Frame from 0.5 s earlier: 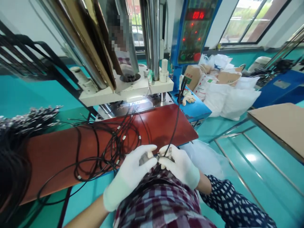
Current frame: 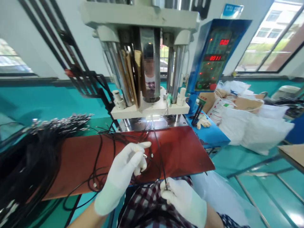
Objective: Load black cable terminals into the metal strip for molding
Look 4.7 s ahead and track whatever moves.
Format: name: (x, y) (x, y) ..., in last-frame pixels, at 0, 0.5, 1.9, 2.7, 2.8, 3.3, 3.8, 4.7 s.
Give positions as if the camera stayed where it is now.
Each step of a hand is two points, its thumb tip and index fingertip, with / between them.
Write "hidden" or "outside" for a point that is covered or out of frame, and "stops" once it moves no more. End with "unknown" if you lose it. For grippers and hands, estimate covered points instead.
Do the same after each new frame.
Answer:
single black cable with metal connector: (164, 174) (140, 157) (134, 158) (133, 129) (130, 130) (102, 141) (33, 158) (35, 167)
single black cable with metal connector: hidden hidden hidden hidden (17, 136) outside (22, 170) (37, 169)
left hand: (142, 150)/(143, 155) (122, 137)/(125, 141) (136, 154)/(136, 152) (19, 132)/(22, 135) (19, 134)/(19, 137) outside (18, 176)/(28, 164) (35, 173)/(44, 163)
right hand: (165, 194)/(163, 194) (162, 201)/(159, 203) (137, 162)/(141, 159) (134, 132)/(140, 128) (131, 130)/(138, 129) (92, 145)/(104, 150) (18, 170)/(32, 169) (26, 171)/(42, 175)

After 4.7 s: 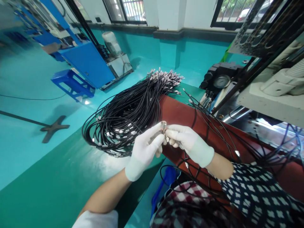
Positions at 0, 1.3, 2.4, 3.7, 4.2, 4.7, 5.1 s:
small bunch of black cables with terminals: (280, 152) (280, 152) (280, 152) (254, 148) (260, 148) (289, 184) outside
single black cable with metal connector: (165, 129) (166, 129) (178, 135) hidden hidden hidden hidden
single black cable with metal connector: (162, 128) (163, 129) (162, 102) hidden hidden hidden hidden
left hand: (164, 134)/(164, 122) (165, 135)/(165, 123) (168, 103)/(162, 91) outside outside outside outside
right hand: (164, 132)/(165, 138) (167, 131)/(163, 136) (183, 144)/(177, 133) unknown

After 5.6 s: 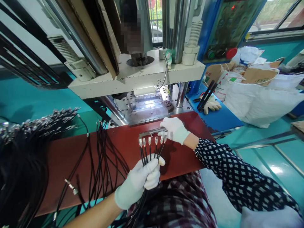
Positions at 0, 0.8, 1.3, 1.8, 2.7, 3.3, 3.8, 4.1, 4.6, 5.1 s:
small bunch of black cables with terminals: (148, 166) (146, 163) (145, 165) (143, 166) (136, 141) (133, 141) (133, 144) (133, 141) stops
long metal strip: (153, 132) (154, 131) (161, 129) (161, 129) (154, 130) (160, 127) (157, 129) (161, 128) stops
translucent plastic runner: (154, 135) (153, 135) (162, 132) (162, 132) (155, 133) (255, 133) hidden hidden hidden hidden
left hand: (156, 160)/(163, 164) (157, 156)/(162, 157) (156, 158)/(161, 165) (154, 161)/(160, 166) (142, 134)/(142, 130) (141, 132)/(142, 129) (140, 135)/(140, 131) (141, 133)/(141, 130) stops
right hand: (157, 133)/(162, 128) (165, 134)/(161, 132) (167, 149)/(171, 145) (168, 152)/(168, 150) (162, 129)/(161, 130) (251, 144)/(244, 140) (254, 171)/(253, 170) (183, 131)/(181, 125) (173, 129)/(172, 121) (178, 119)/(174, 116)

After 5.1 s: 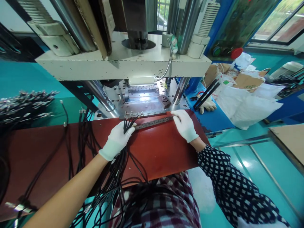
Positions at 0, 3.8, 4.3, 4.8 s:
small bunch of black cables with terminals: (125, 136) (105, 160) (134, 142) (135, 139)
right hand: (174, 116)/(170, 113) (78, 162)/(98, 148) (125, 139)/(128, 137) (128, 138)/(130, 137)

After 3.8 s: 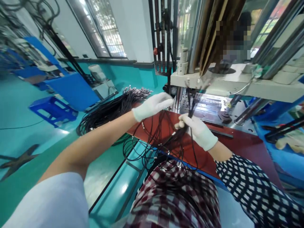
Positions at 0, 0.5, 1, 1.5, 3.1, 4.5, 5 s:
large coiled bundle of black cables: (109, 111) (109, 111) (109, 111) (109, 111) (109, 111) (117, 113) (120, 123)
small bunch of black cables with terminals: (185, 125) (191, 133) (191, 132) (194, 130) hidden hidden hidden
right hand: (182, 117)/(180, 120) (188, 126)/(187, 128) (188, 128)/(187, 130) (190, 127)/(187, 127) unknown

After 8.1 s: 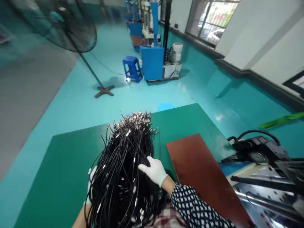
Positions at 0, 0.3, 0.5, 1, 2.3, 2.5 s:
large coiled bundle of black cables: (126, 171) (121, 185) (124, 185) (116, 168) (107, 173) (110, 167)
right hand: (140, 165)/(146, 161) (138, 168)/(139, 162) (154, 170)/(152, 168) (133, 168)/(138, 160) (122, 167)/(123, 148) (123, 163)/(127, 147)

